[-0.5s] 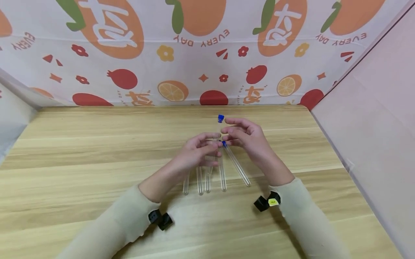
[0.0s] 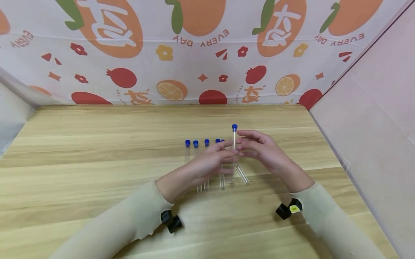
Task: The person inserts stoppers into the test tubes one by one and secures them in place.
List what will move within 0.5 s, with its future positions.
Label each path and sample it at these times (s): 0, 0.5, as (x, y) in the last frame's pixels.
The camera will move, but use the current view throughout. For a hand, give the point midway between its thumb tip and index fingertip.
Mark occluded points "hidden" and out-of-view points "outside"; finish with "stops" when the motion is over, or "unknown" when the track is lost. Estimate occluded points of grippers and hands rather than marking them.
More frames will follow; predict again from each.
clear test tube with blue stopper: (234, 152) (244, 155)
left hand: (225, 146) (235, 147)
right hand: (228, 138) (237, 141)

